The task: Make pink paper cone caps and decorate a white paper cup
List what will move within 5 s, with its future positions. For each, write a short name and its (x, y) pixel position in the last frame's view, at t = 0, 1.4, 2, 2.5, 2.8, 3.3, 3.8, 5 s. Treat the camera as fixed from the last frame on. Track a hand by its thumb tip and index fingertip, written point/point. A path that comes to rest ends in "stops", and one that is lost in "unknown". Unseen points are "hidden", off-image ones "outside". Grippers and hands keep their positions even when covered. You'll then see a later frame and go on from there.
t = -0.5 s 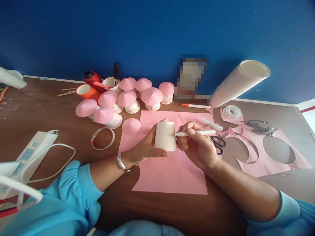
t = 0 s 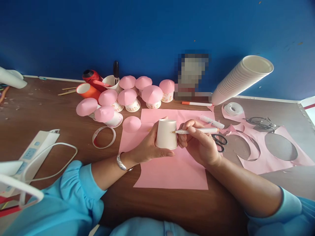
white paper cup: (167, 134) (167, 155) (161, 158) (167, 156) (166, 155) stops
white marker with orange end: (197, 131) (222, 193) (212, 192) (205, 178) (208, 178) (203, 195) (206, 163) (202, 204)
left hand: (176, 156)/(176, 125) (182, 187)/(168, 129) (179, 182)/(159, 129) (178, 182)/(164, 130) (176, 179)/(163, 129) stops
right hand: (187, 126)/(186, 132) (206, 187)/(194, 178) (186, 187)/(184, 180) (185, 173)/(185, 171) (186, 171)/(187, 171) (176, 183)/(179, 184) (193, 156)/(191, 159) (175, 186)/(175, 191)

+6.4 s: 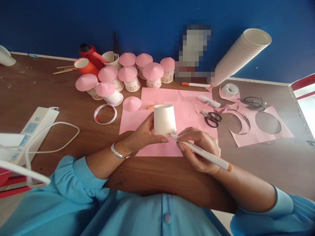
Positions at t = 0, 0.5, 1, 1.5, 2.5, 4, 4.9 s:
white marker with orange end: (202, 153) (202, 152) (201, 151) (200, 152) (207, 149) (202, 155) (200, 156)
left hand: (171, 140)/(169, 114) (171, 141)/(171, 116) stops

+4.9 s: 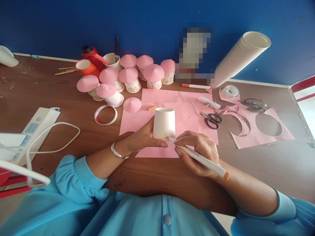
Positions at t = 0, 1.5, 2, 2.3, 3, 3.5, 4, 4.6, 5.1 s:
white marker with orange end: (199, 158) (205, 152) (206, 152) (205, 152) (203, 151) (209, 152) (193, 132) (206, 152) (199, 164)
left hand: (170, 146)/(171, 119) (166, 143)/(172, 124) (166, 143)/(173, 125) (167, 143)/(173, 126) (166, 144)/(173, 126) (165, 143)/(172, 122) (165, 146)/(177, 121) (169, 142)/(168, 113) (170, 142)/(170, 115)
right hand: (177, 147)/(176, 148) (182, 141)/(182, 143) (181, 143)/(182, 144) (181, 143)/(180, 144) (180, 142)/(180, 143) (185, 142)/(182, 139) (170, 140)/(178, 119) (188, 154)/(183, 128) (179, 148)/(180, 152)

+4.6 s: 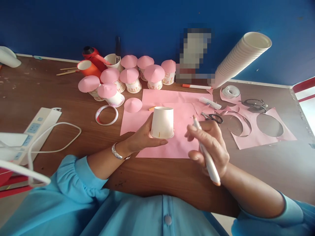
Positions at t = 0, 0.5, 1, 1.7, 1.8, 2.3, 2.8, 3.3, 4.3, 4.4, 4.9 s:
white marker with orange end: (206, 152) (199, 165) (197, 162) (197, 162) (198, 161) (206, 161) (203, 160) (203, 160) (211, 150) (201, 135) (187, 131)
left hand: (169, 142)/(168, 113) (170, 142)/(170, 116) (169, 145)/(170, 117) (170, 145)/(170, 118) (169, 146)/(171, 117) (166, 140)/(170, 111) (165, 143)/(170, 115) (164, 143)/(172, 116) (163, 143)/(170, 116) (162, 144)/(172, 117) (172, 150)/(175, 115)
right hand: (188, 154)/(183, 128) (179, 149)/(181, 152) (177, 146)/(178, 150) (177, 147)/(178, 152) (178, 148)/(179, 153) (183, 146)/(184, 149) (182, 145)/(183, 149) (182, 145)/(183, 149) (187, 146)/(186, 131) (176, 144)/(187, 119) (170, 140)/(176, 117)

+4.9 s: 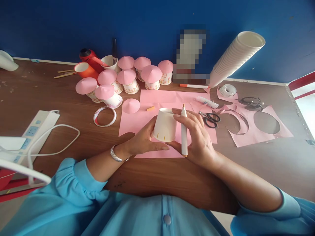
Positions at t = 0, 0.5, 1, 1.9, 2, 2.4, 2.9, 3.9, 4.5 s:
white paper cup: (165, 125) (160, 120) (161, 121) stops
white marker with orange end: (184, 130) (206, 165) (194, 162) (192, 160) (192, 160) (195, 162) (202, 164) (198, 160) (199, 163)
left hand: (170, 149)/(172, 115) (165, 139)/(168, 115) (166, 141)/(170, 116) (166, 143)/(170, 118) (166, 143)/(169, 119) (165, 142)/(169, 119) (161, 136)/(169, 120) (161, 139)/(170, 121) (161, 139)/(170, 123)
right hand: (167, 139)/(173, 117) (185, 149)/(178, 144) (176, 147)/(178, 152) (174, 144)/(177, 149) (175, 145)/(177, 150) (177, 148)/(179, 154) (182, 147)/(183, 153) (179, 145)/(180, 150) (179, 147)/(180, 154)

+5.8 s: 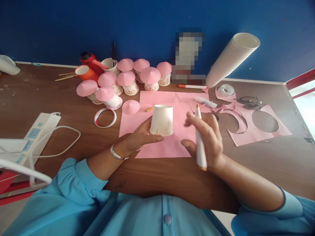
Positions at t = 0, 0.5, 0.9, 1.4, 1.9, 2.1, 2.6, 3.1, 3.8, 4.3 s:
white marker with orange end: (200, 138) (191, 160) (190, 158) (188, 157) (196, 160) (197, 157) (195, 156) (195, 157) (194, 159) (191, 127)
left hand: (165, 138)/(168, 119) (166, 137)/(167, 120) (167, 139)/(168, 120) (168, 139)/(168, 121) (166, 140)/(168, 119) (164, 139)/(169, 120) (163, 140)/(171, 122) (164, 140)/(171, 119) (164, 140)/(172, 121) (159, 142)/(173, 126)
right hand: (179, 142)/(181, 116) (175, 147)/(178, 151) (174, 146)/(176, 150) (173, 145)/(175, 149) (179, 146)/(179, 152) (180, 144)/(181, 149) (179, 144)/(180, 149) (178, 144)/(178, 148) (178, 145)/(179, 151) (168, 146)/(177, 116)

